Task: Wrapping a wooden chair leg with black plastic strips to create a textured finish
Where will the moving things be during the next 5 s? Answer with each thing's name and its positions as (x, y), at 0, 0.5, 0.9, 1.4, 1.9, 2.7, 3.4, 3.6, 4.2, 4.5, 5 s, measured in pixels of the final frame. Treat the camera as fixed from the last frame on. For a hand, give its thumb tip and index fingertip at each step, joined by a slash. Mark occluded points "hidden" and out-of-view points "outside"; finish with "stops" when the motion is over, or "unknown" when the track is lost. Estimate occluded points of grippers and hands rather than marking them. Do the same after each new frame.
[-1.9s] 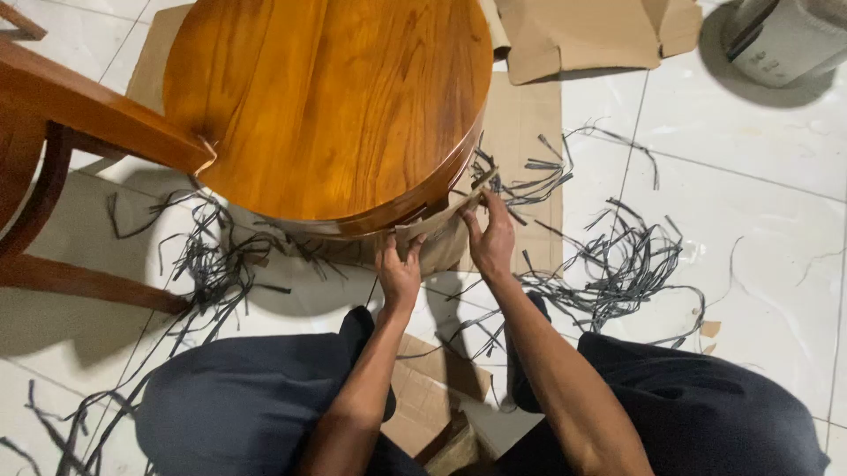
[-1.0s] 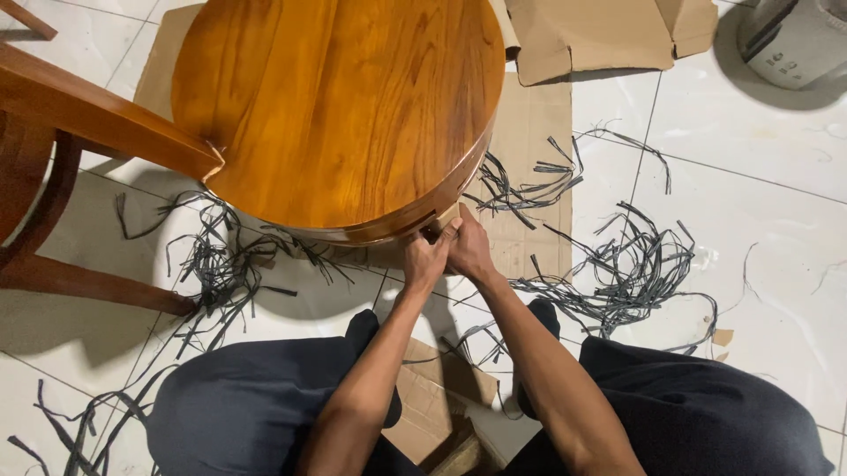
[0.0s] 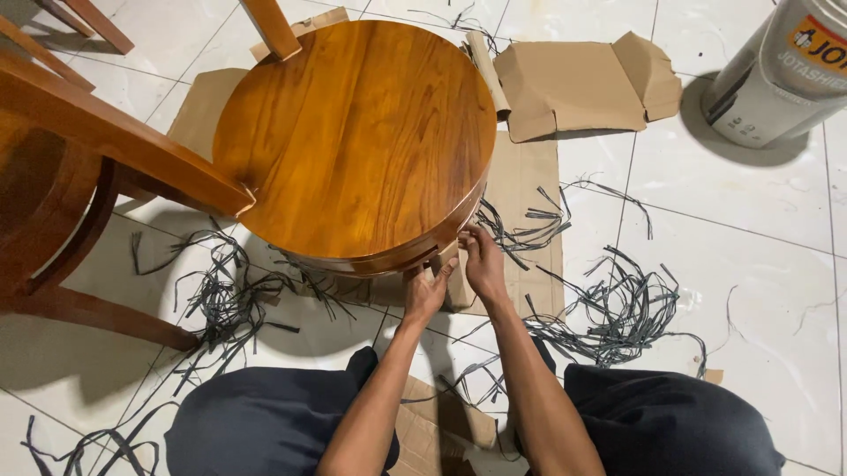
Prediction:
folded brown cardboard piece: (453, 274) (443, 284) (438, 285) (444, 286) (442, 289) (420, 274) stops
black plastic strip: hidden hidden hidden hidden hidden (435, 264) (432, 285) (432, 284) (428, 270) stops
left hand: (459, 264)/(426, 254) (443, 271)/(422, 248) (436, 260)/(433, 251) (430, 241)/(422, 242) (428, 236)/(416, 239) (417, 276)/(420, 273) (432, 302)/(435, 298) (438, 297)/(438, 297) (427, 284)/(434, 274) (427, 274)/(428, 285) (431, 268)/(439, 283)
right hand: (472, 240)/(462, 226) (451, 259)/(443, 233) (431, 258)/(438, 239) (429, 258)/(436, 239) (428, 258)/(435, 241) (459, 263)/(448, 255) (437, 277)/(431, 271) (431, 283)/(421, 272) (437, 278)/(429, 274) stops

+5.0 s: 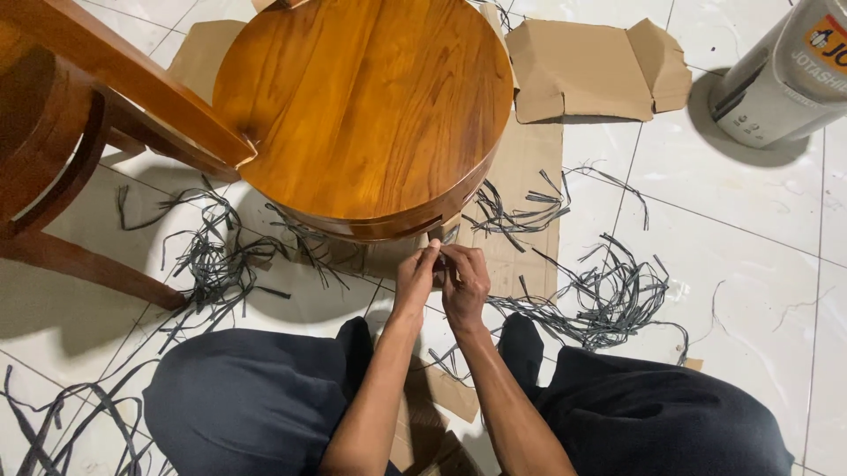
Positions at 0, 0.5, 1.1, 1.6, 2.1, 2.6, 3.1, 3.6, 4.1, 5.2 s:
left hand: (437, 244)/(443, 260) (435, 245)/(440, 254) (439, 250)/(431, 245) (438, 253)/(432, 239) (438, 244)/(441, 246) (403, 230)/(409, 229) (417, 242)/(408, 231) (418, 236)/(427, 233) (437, 250)/(433, 247) (440, 237)/(442, 244)
right hand: (445, 256)/(437, 248) (443, 252)/(437, 247) (452, 251)/(445, 250) (444, 254)/(437, 253) (448, 256)/(438, 255) (494, 228)/(477, 232) (497, 216)/(486, 219) (456, 234)/(457, 241) (453, 246)/(445, 246) (443, 256)/(440, 262)

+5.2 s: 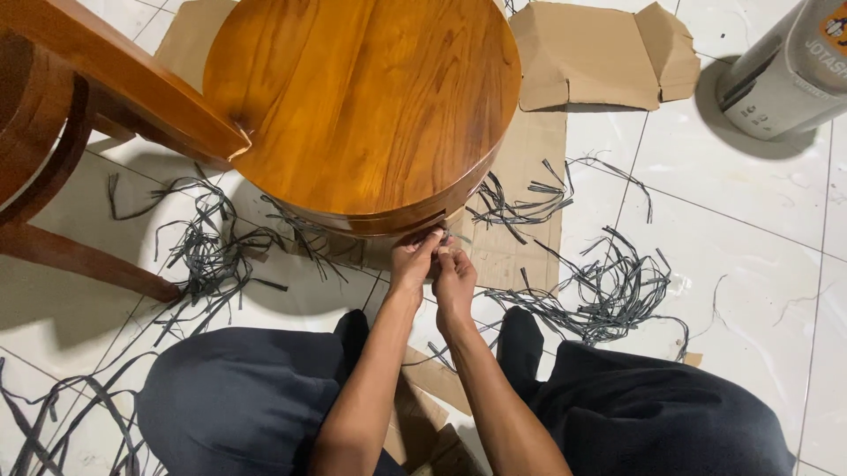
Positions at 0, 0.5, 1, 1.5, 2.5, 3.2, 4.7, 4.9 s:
black plastic strip: (443, 237) (452, 235) (447, 236) (445, 232) (454, 230) (456, 217) stops
left hand: (440, 229)/(442, 236) (444, 235)/(438, 233) (444, 235)/(437, 229) (443, 238)/(425, 235) (430, 230)/(426, 232) (420, 244)/(419, 240) (437, 327)/(435, 332) (433, 344)/(432, 338)
right hand: (443, 249)/(440, 255) (448, 239)/(446, 244) (460, 233)/(449, 246) (455, 231)/(450, 237) (483, 228)/(476, 232) (458, 305)/(457, 298) stops

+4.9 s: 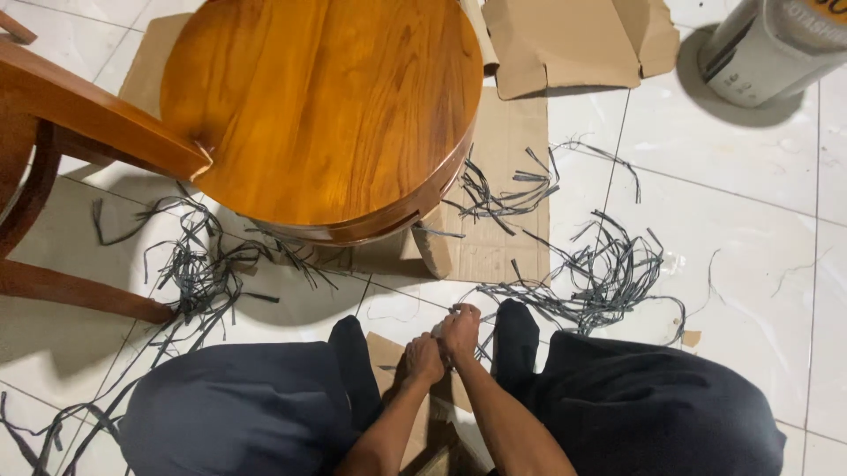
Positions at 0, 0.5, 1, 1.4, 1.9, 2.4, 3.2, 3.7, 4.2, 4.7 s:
black plastic strip: (445, 324) (435, 319) (435, 316) (430, 319) (438, 311) (458, 268) (498, 221) (519, 196) (546, 135) (548, 103)
left hand: (433, 354)/(432, 348) (430, 325)/(433, 326) (426, 322)/(432, 316) (427, 323)/(430, 320) (436, 311)/(437, 310) (428, 285)/(428, 289) (435, 276)/(433, 263) (419, 264)/(414, 246) (398, 267)/(400, 246) (533, 249)/(527, 196)
right hand: (452, 317)/(454, 308) (440, 317)/(440, 322) (434, 315)/(440, 323) (434, 315)/(439, 326) (441, 305)/(448, 313) (473, 245)/(489, 249) (517, 209)/(515, 216) (518, 188)/(516, 195) (545, 132)/(535, 138) (558, 80)/(544, 82)

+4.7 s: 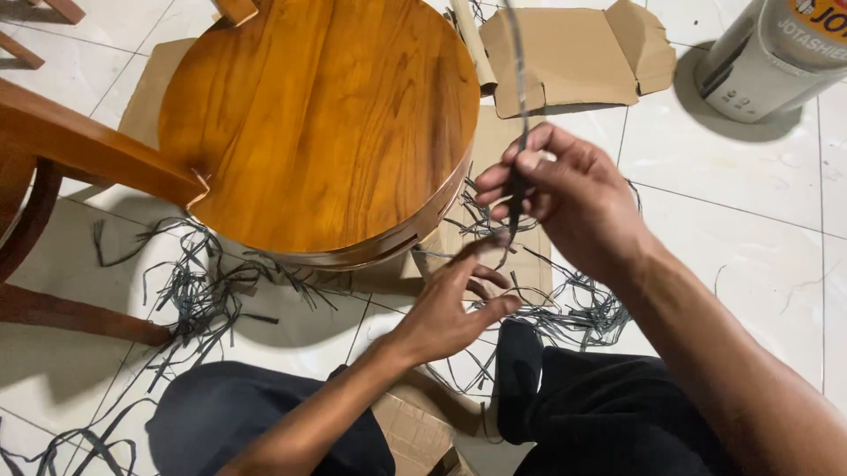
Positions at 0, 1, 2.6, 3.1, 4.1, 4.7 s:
black plastic strip: (517, 172) (347, 221) hidden hidden hidden hidden
black plastic strip: hidden hidden hidden (582, 245) (565, 194) (497, 172)
left hand: (511, 302)/(506, 245) (262, 207)/(310, 207) outside (122, 360)/(107, 348) (378, 318)/(375, 285) (410, 310)/(414, 288)
right hand: (525, 153)/(513, 151) (512, 216)/(512, 242) (582, 210)/(587, 204) (579, 242)/(577, 241) (569, 193)/(564, 199) (495, 169)/(494, 175)

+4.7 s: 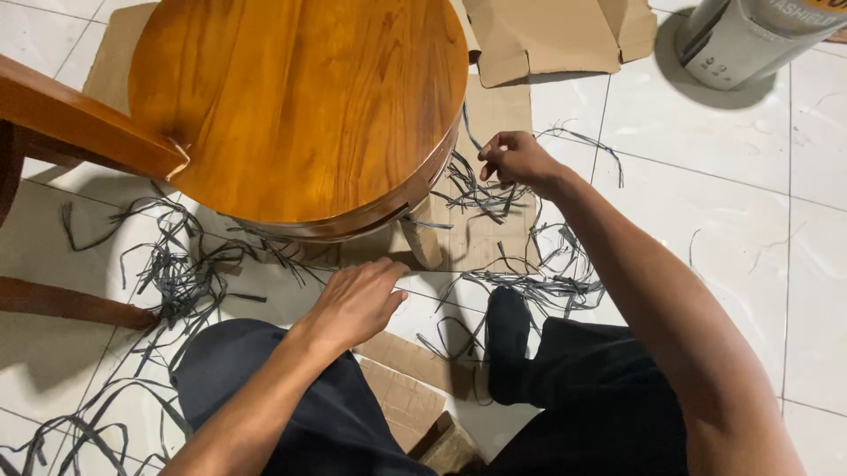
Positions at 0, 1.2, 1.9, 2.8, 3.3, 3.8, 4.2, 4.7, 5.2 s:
black plastic strip: (484, 152) (284, 199) (295, 196) outside hidden hidden hidden hidden hidden
thin black plastic strip: hidden hidden hidden hidden hidden hidden (501, 276) (520, 226) (492, 218)
left hand: (397, 293)/(400, 271) (148, 209)/(175, 194) (56, 247)/(77, 222) outside (202, 452)/(208, 444) (154, 309)/(154, 286) (212, 293)/(211, 281) (307, 282)/(315, 265) (425, 290)/(428, 273)
right hand: (482, 149)/(481, 155) (446, 183)/(450, 208) (545, 116)/(539, 131) unknown

